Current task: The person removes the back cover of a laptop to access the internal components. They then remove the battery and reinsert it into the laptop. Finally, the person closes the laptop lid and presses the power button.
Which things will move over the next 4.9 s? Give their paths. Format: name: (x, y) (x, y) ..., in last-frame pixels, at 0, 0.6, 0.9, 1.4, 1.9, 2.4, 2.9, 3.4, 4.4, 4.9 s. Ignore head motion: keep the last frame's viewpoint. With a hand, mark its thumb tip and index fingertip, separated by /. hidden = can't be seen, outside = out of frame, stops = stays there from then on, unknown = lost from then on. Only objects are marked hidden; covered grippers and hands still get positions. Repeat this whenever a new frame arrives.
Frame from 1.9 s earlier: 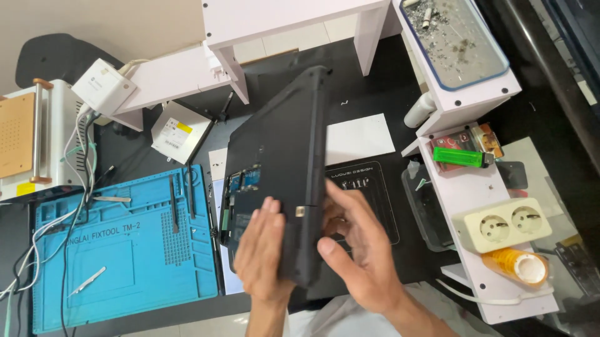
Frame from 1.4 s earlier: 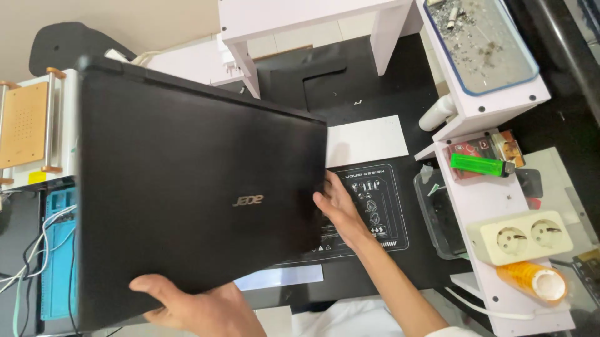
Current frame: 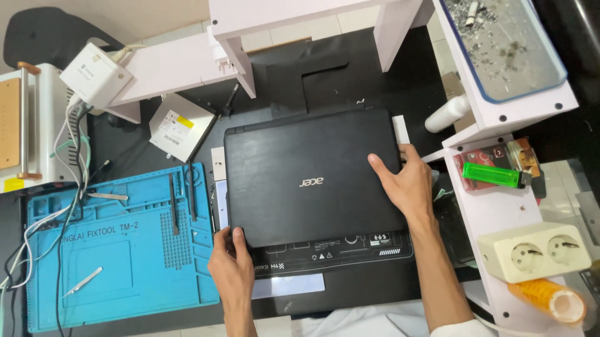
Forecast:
black Acer laptop: (313, 180) (315, 177) (318, 180) (317, 174) (320, 173) (323, 177) (317, 172) (318, 173) (302, 120) (293, 121)
left hand: (237, 229)/(230, 230) (256, 227)/(235, 227) (305, 241)/(279, 206) (312, 237)/(290, 204) (309, 234)/(309, 202) (290, 231)/(303, 206) (273, 217)/(294, 197) (267, 129)/(258, 126) (244, 13)/(244, 1) (257, 99)/(256, 70)
right hand: (373, 158)/(396, 147) (376, 183)/(403, 160) (382, 203)/(411, 178) (397, 225)/(417, 190) (400, 221)/(422, 193) (373, 248)/(373, 243) (360, 229)/(346, 216) (359, 228)/(345, 216) (352, 228)/(344, 217) (350, 223)/(346, 210)

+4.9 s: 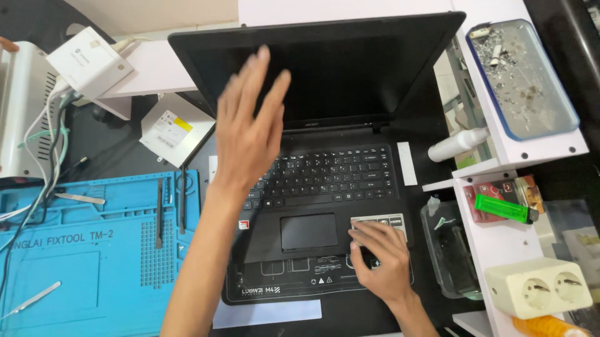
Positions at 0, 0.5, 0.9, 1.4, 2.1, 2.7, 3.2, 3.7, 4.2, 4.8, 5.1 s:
left hand: (276, 109)/(282, 78) (284, 165)/(285, 151) (284, 167)/(285, 151) (285, 166)/(286, 152) (236, 152)/(218, 138) (219, 163)/(213, 168) (228, 160)/(215, 167) (262, 168)/(227, 175) (279, 171)/(230, 173) (271, 181)/(231, 180) (289, 211)/(229, 190)
right hand: (355, 242)/(351, 229) (310, 243)/(306, 220) (310, 244)/(308, 219) (314, 220)/(314, 212) (385, 138)/(393, 126) (382, 146)/(397, 136) (378, 144)/(398, 134) (377, 145)/(397, 134) (371, 149)/(399, 135) stops

